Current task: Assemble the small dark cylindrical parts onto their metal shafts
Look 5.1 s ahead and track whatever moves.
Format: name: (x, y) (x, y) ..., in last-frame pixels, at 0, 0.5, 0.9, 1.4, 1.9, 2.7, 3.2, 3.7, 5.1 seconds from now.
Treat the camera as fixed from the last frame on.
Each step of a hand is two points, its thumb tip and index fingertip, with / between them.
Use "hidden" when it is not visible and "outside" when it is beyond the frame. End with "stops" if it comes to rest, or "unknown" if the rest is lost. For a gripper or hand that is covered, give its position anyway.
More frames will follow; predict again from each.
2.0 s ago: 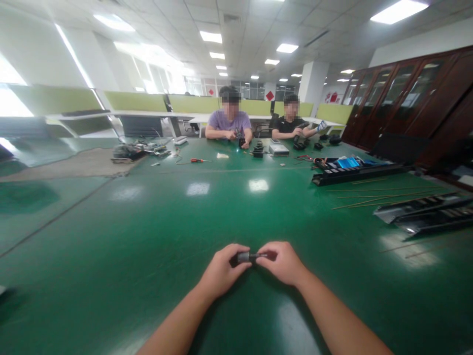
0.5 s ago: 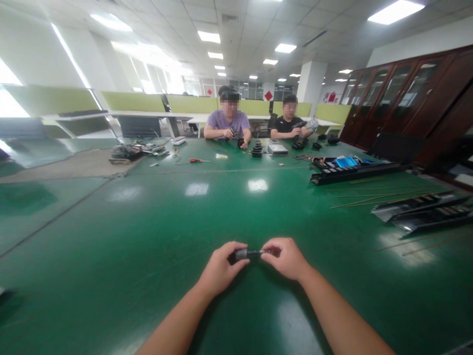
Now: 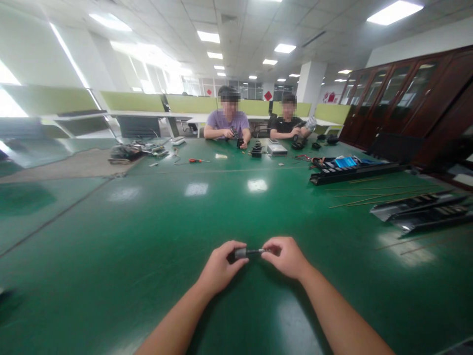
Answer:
small dark cylindrical part: (267, 250) (268, 251) (268, 251) (267, 250) (271, 240) hidden hidden (258, 261) hidden
left hand: (246, 260)/(246, 249) (246, 260)/(246, 249) (245, 260)/(246, 249) (245, 260)/(246, 249) (242, 249)/(240, 241) unknown
right hand: (264, 255)/(262, 255) (264, 255)/(262, 254) (264, 255)/(263, 255) (264, 255)/(263, 255) (273, 232)/(270, 242) (261, 246)/(263, 247) (259, 250)/(259, 249) (260, 269)/(254, 263) (257, 269)/(250, 263)

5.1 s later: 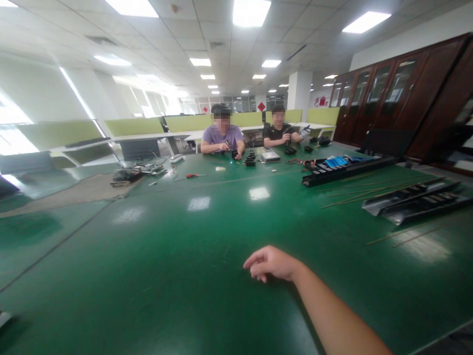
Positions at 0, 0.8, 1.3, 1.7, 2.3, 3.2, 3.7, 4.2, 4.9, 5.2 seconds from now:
right hand: (249, 274)/(243, 270) (262, 255)/(257, 250) (261, 256)/(257, 251) (260, 253)/(257, 251) (258, 263)/(251, 244) (255, 269)/(250, 257) (252, 268)/(249, 263) stops

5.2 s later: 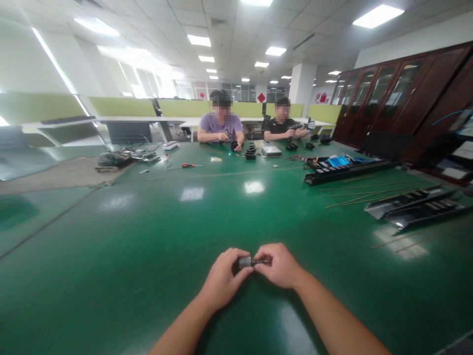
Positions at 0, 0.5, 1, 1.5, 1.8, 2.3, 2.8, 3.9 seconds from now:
small dark cylindrical part: (258, 260) (258, 259) (259, 259) (260, 257) (261, 257) (261, 256) (263, 255) (266, 254)
right hand: (257, 266)/(255, 265) (257, 267)/(256, 265) (258, 265)/(258, 264) (257, 264)/(259, 264) (259, 263)/(261, 263) (260, 263)/(261, 263) (261, 261)/(262, 261) (264, 260)/(265, 259)

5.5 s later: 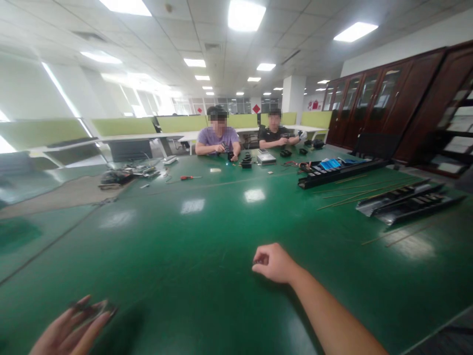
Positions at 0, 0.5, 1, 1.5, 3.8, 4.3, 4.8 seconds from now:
small dark cylindrical part: (256, 259) (254, 262) (247, 279) (249, 281) hidden hidden hidden
small cylindrical motor with metal shaft: hidden hidden hidden hidden hidden (227, 255) (236, 265)
right hand: (254, 269)/(256, 267) (252, 267)/(251, 262) (249, 289)/(245, 281) (248, 288)/(245, 282) (247, 293)/(241, 280) (251, 267)/(248, 252) (249, 273)/(245, 254)

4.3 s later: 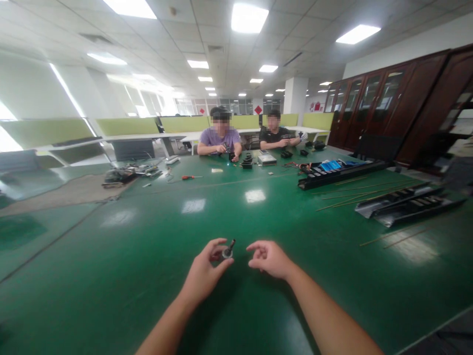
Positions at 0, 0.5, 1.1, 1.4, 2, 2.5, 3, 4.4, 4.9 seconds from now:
small cylindrical motor with metal shaft: (225, 253) (234, 264) stops
left hand: (233, 259)/(228, 241) (239, 267)/(242, 259) (241, 268)/(240, 260) (242, 268)/(241, 261) (241, 265)/(241, 259) stops
right hand: (249, 266)/(246, 251) (247, 272)/(243, 253) (247, 269)/(243, 262) (246, 267)/(242, 263) (246, 264)/(243, 262) (246, 265)/(243, 264) (247, 264)/(243, 263) stops

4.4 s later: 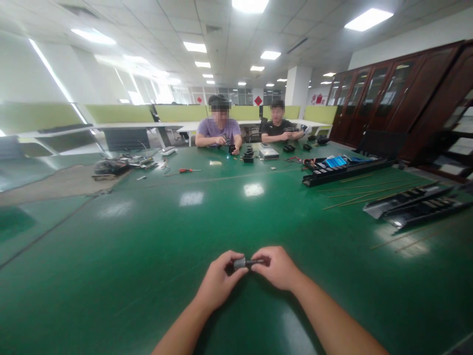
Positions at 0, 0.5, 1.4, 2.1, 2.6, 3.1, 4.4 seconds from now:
small dark cylindrical part: (255, 261) (256, 261) (258, 258) (259, 258) (260, 257) (261, 256) (264, 255)
right hand: (254, 267)/(250, 264) (254, 266)/(251, 264) (256, 265)/(253, 263) (257, 263)/(255, 261) (258, 262)/(255, 260) (259, 261)/(257, 260) (262, 261)/(259, 258)

